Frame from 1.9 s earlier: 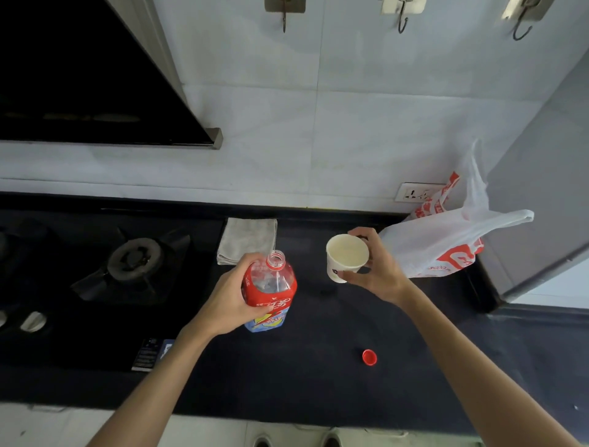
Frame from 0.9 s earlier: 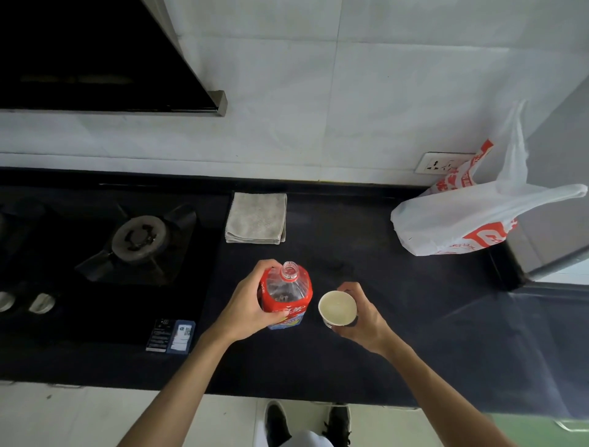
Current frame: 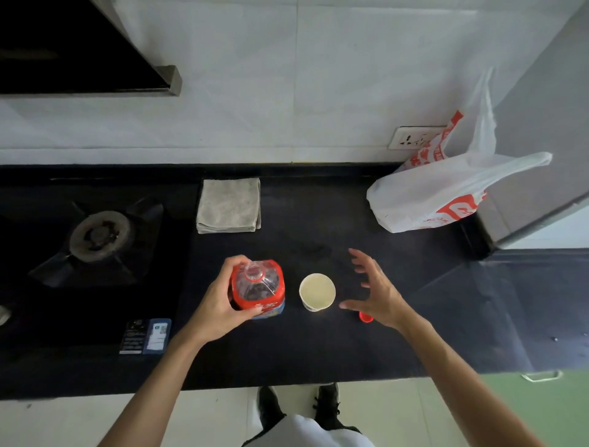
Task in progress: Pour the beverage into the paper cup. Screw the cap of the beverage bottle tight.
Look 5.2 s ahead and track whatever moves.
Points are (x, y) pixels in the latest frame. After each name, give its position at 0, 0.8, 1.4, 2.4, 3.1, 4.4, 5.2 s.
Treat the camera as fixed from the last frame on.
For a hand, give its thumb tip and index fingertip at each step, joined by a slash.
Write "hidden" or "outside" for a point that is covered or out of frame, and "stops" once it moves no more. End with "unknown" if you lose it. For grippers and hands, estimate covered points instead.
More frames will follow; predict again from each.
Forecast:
red bottle cap: (366, 317) (371, 293) (254, 262) (245, 272) (246, 274) (250, 273) (249, 268)
right hand: (339, 306)/(350, 252) (368, 294)/(365, 284) (256, 270)/(262, 261) (230, 278)/(252, 251) (237, 280)/(253, 253) (249, 282)/(251, 255) (244, 261)/(270, 271)

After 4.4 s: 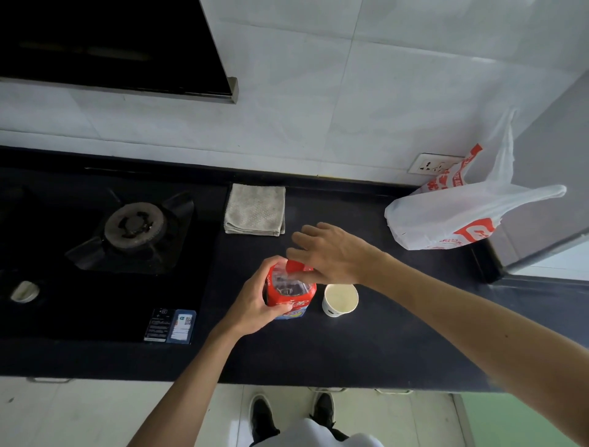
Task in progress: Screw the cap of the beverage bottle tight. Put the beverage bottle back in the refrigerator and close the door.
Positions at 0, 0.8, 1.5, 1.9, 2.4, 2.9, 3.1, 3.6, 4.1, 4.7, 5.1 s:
iced tea bottle with red and blue label: (292, 290) (287, 291) (291, 287) (283, 264) (256, 192) (192, 260) (34, 411) hidden hidden hidden hidden
red bottle cap: (295, 266) (295, 261) (297, 262) (291, 225) (256, 81) (106, 74) hidden hidden hidden hidden hidden
left hand: (293, 304)/(287, 260) (295, 301)/(287, 258) (296, 306)/(287, 259) (263, 294)/(250, 256) (178, 196)/(230, 209) (57, 279)/(151, 262) outside/(56, 353) unknown
right hand: (290, 276)/(291, 252) (283, 257)/(311, 268) (293, 301)/(288, 255) (286, 276)/(287, 228) (265, 184)/(260, 101) (199, 248)/(143, 115) (20, 417)/outside unknown

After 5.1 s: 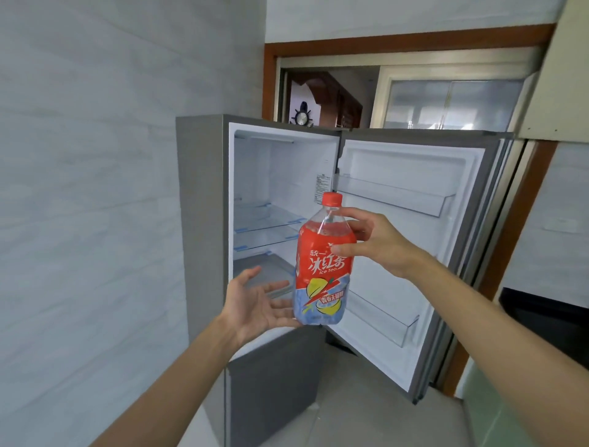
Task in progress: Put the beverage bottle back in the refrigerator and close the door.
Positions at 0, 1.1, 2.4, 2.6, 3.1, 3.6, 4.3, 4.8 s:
iced tea bottle with red and blue label: (324, 265) (309, 226) (267, 192) (264, 194) (259, 197) stops
red bottle cap: (332, 199) (312, 186) (269, 165) (265, 169) (260, 173) stops
left hand: (268, 267)/(293, 284) (272, 230)/(287, 244) (244, 203)/(251, 207) (241, 203)/(247, 207) (240, 202)/(245, 206) (252, 201)/(248, 206) (268, 226)/(259, 217) (286, 230)/(277, 221)
right hand: (334, 249)/(329, 214) (313, 215)/(308, 198) (269, 185)/(268, 172) (266, 189)/(264, 176) (261, 192)/(258, 180) (260, 190)/(263, 181) (281, 226)/(281, 212) (305, 234)/(305, 220)

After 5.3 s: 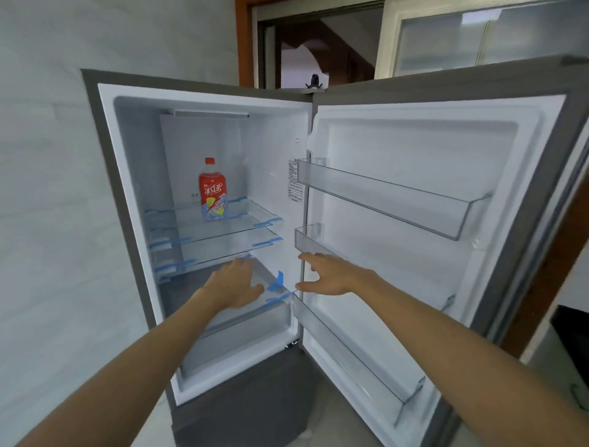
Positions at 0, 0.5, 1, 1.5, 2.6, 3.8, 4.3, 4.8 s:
gray refrigerator door: (423, 249) (423, 249) (423, 249) (423, 249) (418, 264) (407, 291) (337, 290) (285, 255)
left hand: (260, 284)/(249, 266) (259, 327)/(242, 297) (261, 369)/(249, 329) (390, 394)/(369, 339) (542, 338)/(504, 277) (469, 334)/(432, 261) (350, 329)/(307, 261) (243, 281)/(202, 243)
right hand: (296, 287)/(300, 255) (307, 330)/(309, 288) (330, 378)/(337, 322) (480, 433)/(481, 358) (560, 326)/(545, 265) (491, 268)/(486, 199) (380, 204)/(383, 134) (257, 157)/(264, 87)

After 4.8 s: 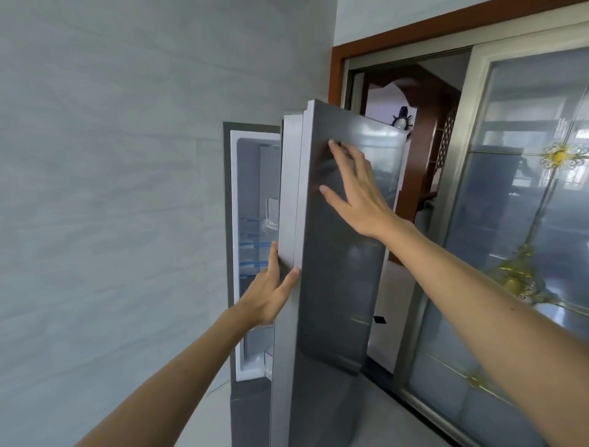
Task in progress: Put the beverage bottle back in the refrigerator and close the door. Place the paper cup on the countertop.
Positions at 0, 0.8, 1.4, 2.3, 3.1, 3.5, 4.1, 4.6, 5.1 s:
gray refrigerator door: (336, 258) (315, 232) (319, 217) (308, 206) (309, 220) (309, 220) (309, 220) hidden hidden
left hand: (302, 266)/(279, 239) (263, 247)/(231, 217) (249, 237)/(224, 215) (243, 226)/(223, 209) (241, 234)/(223, 214) (164, 289)/(136, 275) outside unknown
right hand: (322, 184)/(333, 141) (262, 185)/(268, 149) (250, 181)/(254, 149) (244, 179)/(245, 149) (243, 182)/(246, 152) (199, 255)/(191, 228) outside outside unknown

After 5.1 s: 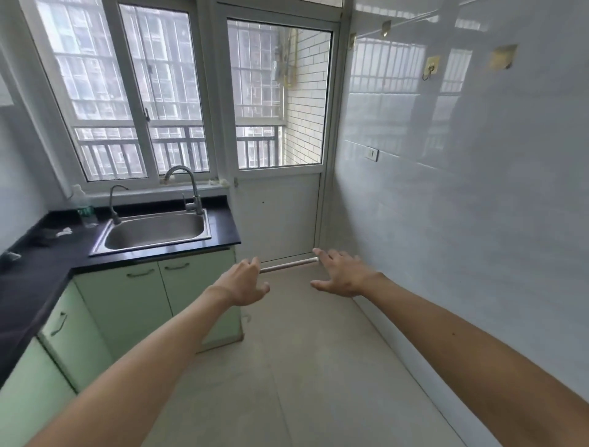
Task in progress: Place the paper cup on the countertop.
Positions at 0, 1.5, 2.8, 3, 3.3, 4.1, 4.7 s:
left hand: (267, 284)/(255, 270) outside outside outside outside outside outside
right hand: (311, 281)/(316, 247) (3, 301)/(4, 267) outside outside outside outside outside

